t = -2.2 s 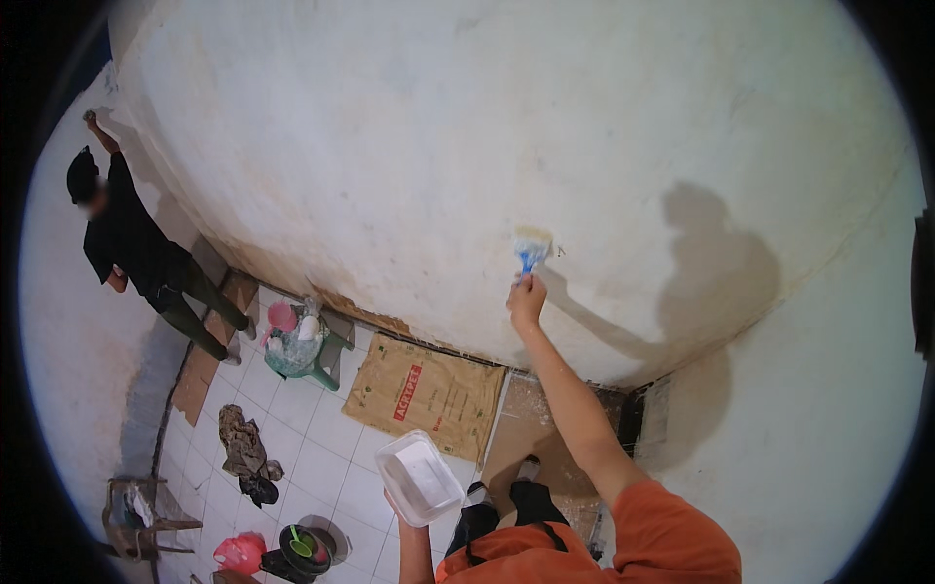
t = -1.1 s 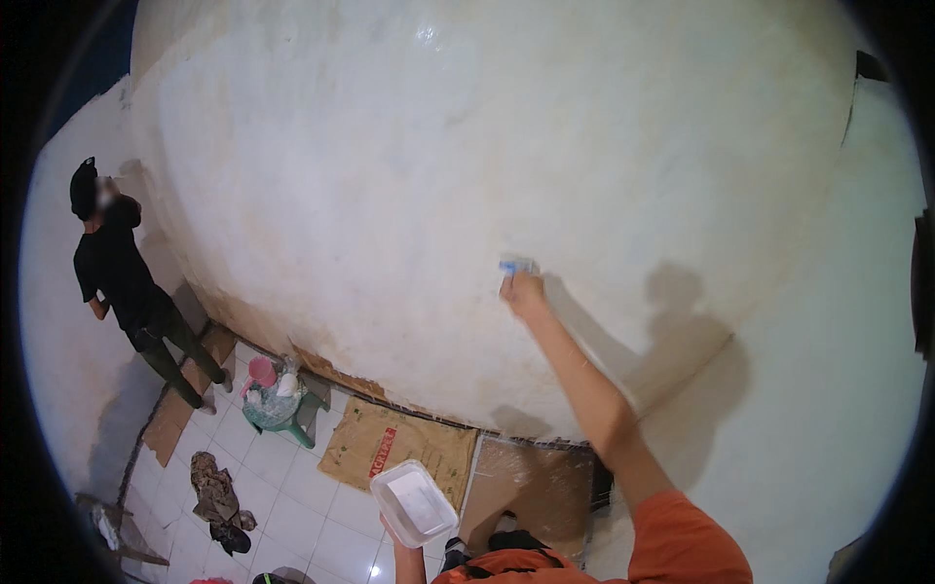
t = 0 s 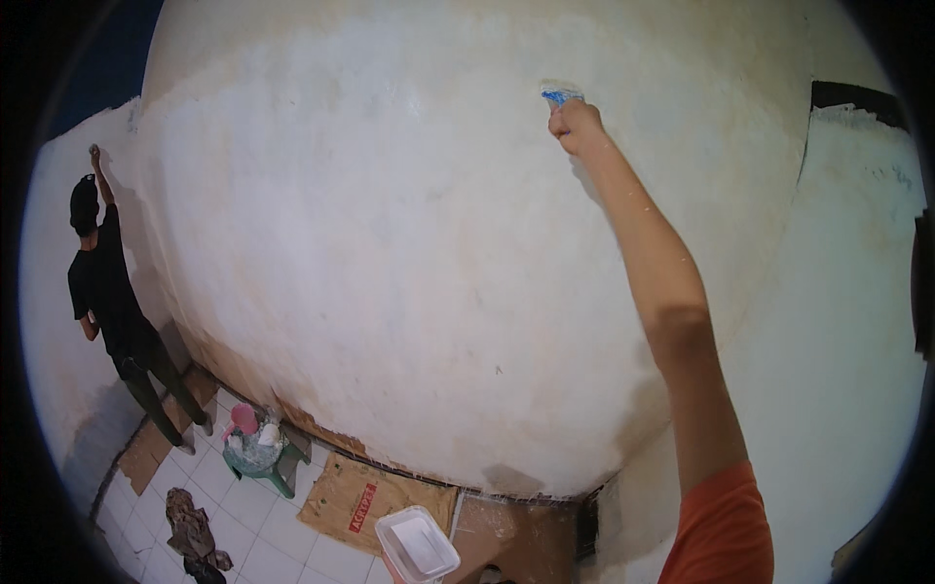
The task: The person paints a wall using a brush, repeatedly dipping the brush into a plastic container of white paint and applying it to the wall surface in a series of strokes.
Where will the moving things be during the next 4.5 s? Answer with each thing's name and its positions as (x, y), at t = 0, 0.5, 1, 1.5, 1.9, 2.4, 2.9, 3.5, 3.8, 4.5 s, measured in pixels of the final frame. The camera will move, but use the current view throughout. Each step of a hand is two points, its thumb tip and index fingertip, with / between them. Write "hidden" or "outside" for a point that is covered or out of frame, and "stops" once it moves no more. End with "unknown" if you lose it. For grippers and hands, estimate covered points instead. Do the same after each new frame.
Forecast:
blue-handled paintbrush: (560, 98) (473, 168) (559, 149) (475, 490) (513, 514) (513, 499) (508, 501) (512, 493) (508, 477) (518, 487)
white plastic paint container: hidden hidden hidden hidden (477, 522) (501, 512) (503, 516) stops
right hand: (551, 113)/(546, 111) (490, 166)/(506, 174) (554, 160)/(552, 159) (505, 503)/(491, 492) (521, 529)/(517, 515) (511, 500)/(513, 493) (497, 512)/(502, 507) (501, 496)/(510, 498) (496, 486)/(506, 492) (513, 493)/(510, 488)

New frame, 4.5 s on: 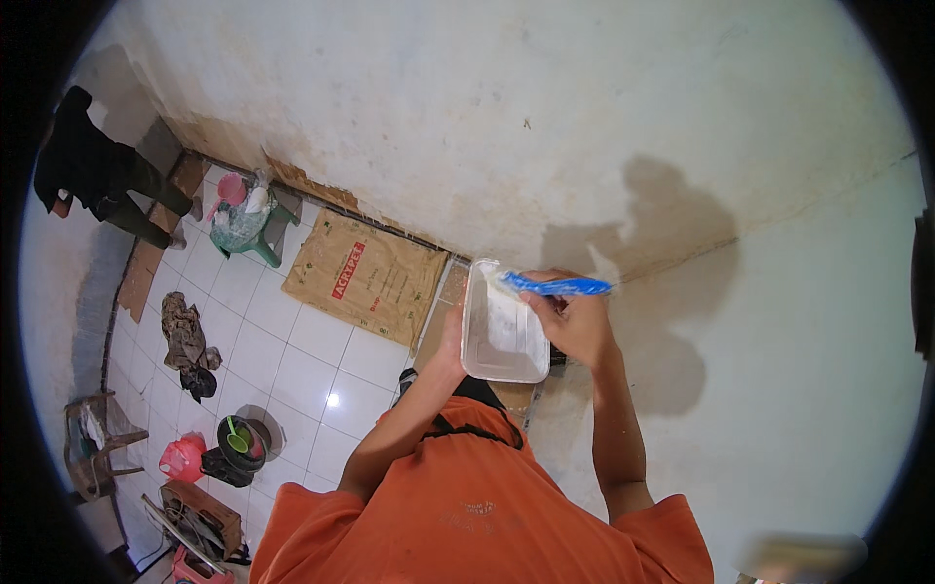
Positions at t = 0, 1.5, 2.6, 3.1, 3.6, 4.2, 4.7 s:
blue-handled paintbrush: (538, 285) (495, 299) (557, 302) (544, 294) (550, 291) (556, 324) (739, 180)
white plastic paint container: (505, 323) (493, 326) (507, 329) (517, 328) (519, 331) (523, 329) (661, 204)
left hand: (465, 283)/(507, 283) (467, 282)/(499, 286) (472, 284)/(508, 291) (475, 278)/(518, 283) (476, 284)/(518, 288) (495, 286)/(534, 288) (625, 151)/(662, 163)
right hand: (529, 292)/(527, 283) (503, 302)/(495, 290) (550, 313)/(547, 303) (537, 303)/(537, 292) (543, 303)/(544, 290) (558, 330)/(558, 315) (732, 191)/(728, 175)

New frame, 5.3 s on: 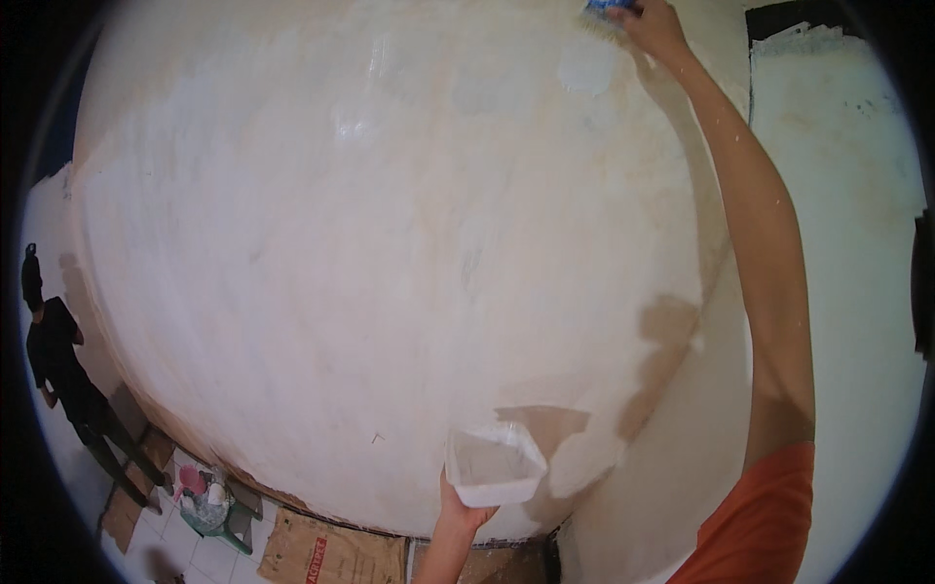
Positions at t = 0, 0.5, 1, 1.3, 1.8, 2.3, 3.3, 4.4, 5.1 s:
blue-handled paintbrush: (603, 10) (635, 115) (572, 81) (532, 64) (592, 108) (643, 155) (747, 65) (665, 181) (675, 138)
white plastic paint container: (494, 464) (497, 494) (483, 509) (471, 514) (455, 520) (469, 512) (471, 530) (463, 516) hidden
left hand: (453, 450)/(483, 435) (455, 482)/(486, 472) (439, 502)/(471, 491) (426, 506)/(458, 494) (412, 512)/(444, 502) (426, 507)/(455, 498) (428, 519)/(459, 510) (428, 509)/(457, 501) unknown
right hand: (610, 14)/(618, 8) (627, 123)/(626, 111) (599, 12)/(603, 6) (530, 70)/(541, 61) outside (637, 157)/(637, 149) (698, 68)/(705, 68) (663, 180)/(657, 169) (676, 146)/(675, 134)

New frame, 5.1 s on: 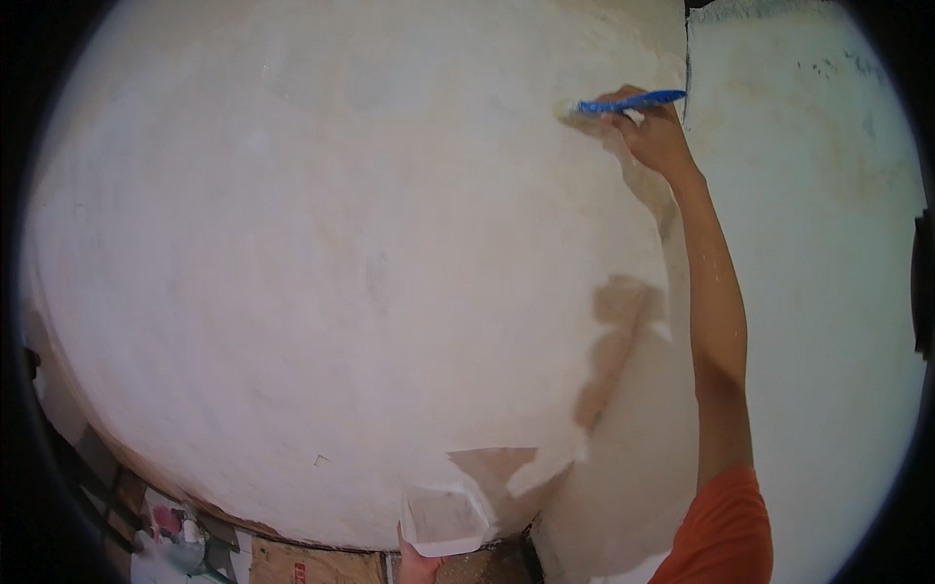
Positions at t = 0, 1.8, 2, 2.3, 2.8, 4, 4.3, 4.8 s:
blue-handled paintbrush: (611, 105) (580, 2) (571, 21) (556, 53) (572, 2) (628, 46) (630, 148) (626, 270)
right hand: (613, 113)/(611, 101) outside outside (551, 59)/(554, 48) (569, 7)/outside (623, 53)/(625, 43) (623, 161)/(619, 147) (623, 269)/(615, 265)

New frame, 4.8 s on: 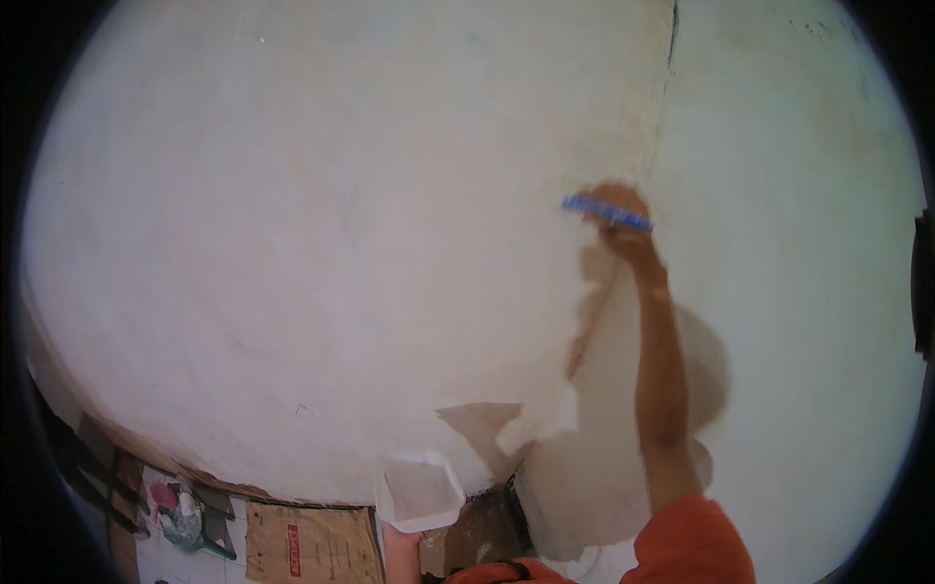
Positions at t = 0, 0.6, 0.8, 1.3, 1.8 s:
blue-handled paintbrush: (596, 209) (585, 270) (555, 339) (521, 291) (520, 190)
white plastic paint container: hidden (433, 509) (445, 506) (441, 519) (408, 533)
right hand: (593, 208)/(585, 204) (594, 266)/(582, 260) (558, 340)/(552, 335) (526, 300)/(519, 279) (522, 190)/(512, 177)

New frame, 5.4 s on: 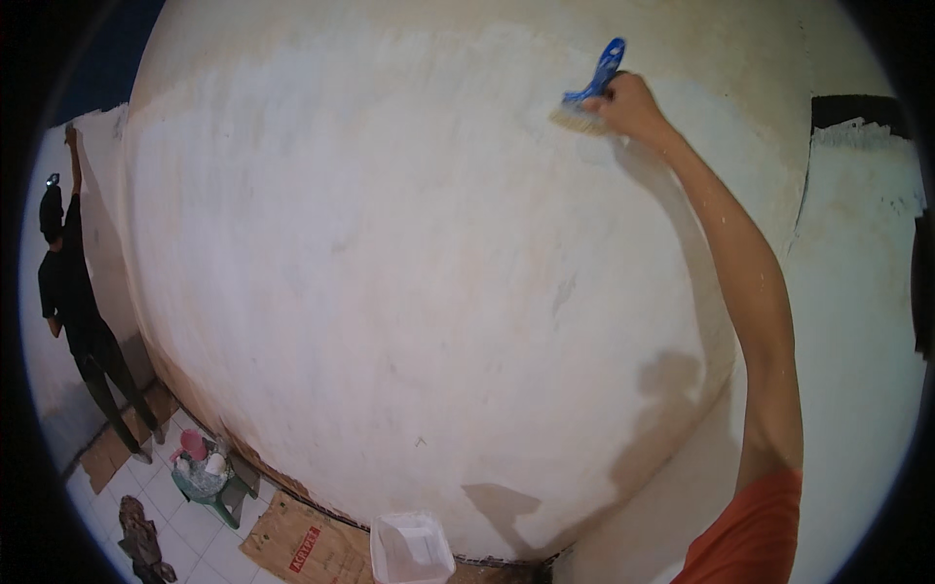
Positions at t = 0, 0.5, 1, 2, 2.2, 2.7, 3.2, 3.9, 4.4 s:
blue-handled paintbrush: (592, 92) (604, 132) (672, 65) outside outside outside outside outside outside
white plastic paint container: hidden hidden (412, 581) outside outside outside outside outside outside
right hand: (584, 99)/(595, 92) (598, 145)/(602, 136) (655, 73)/(666, 79) outside outside outside outside outside outside

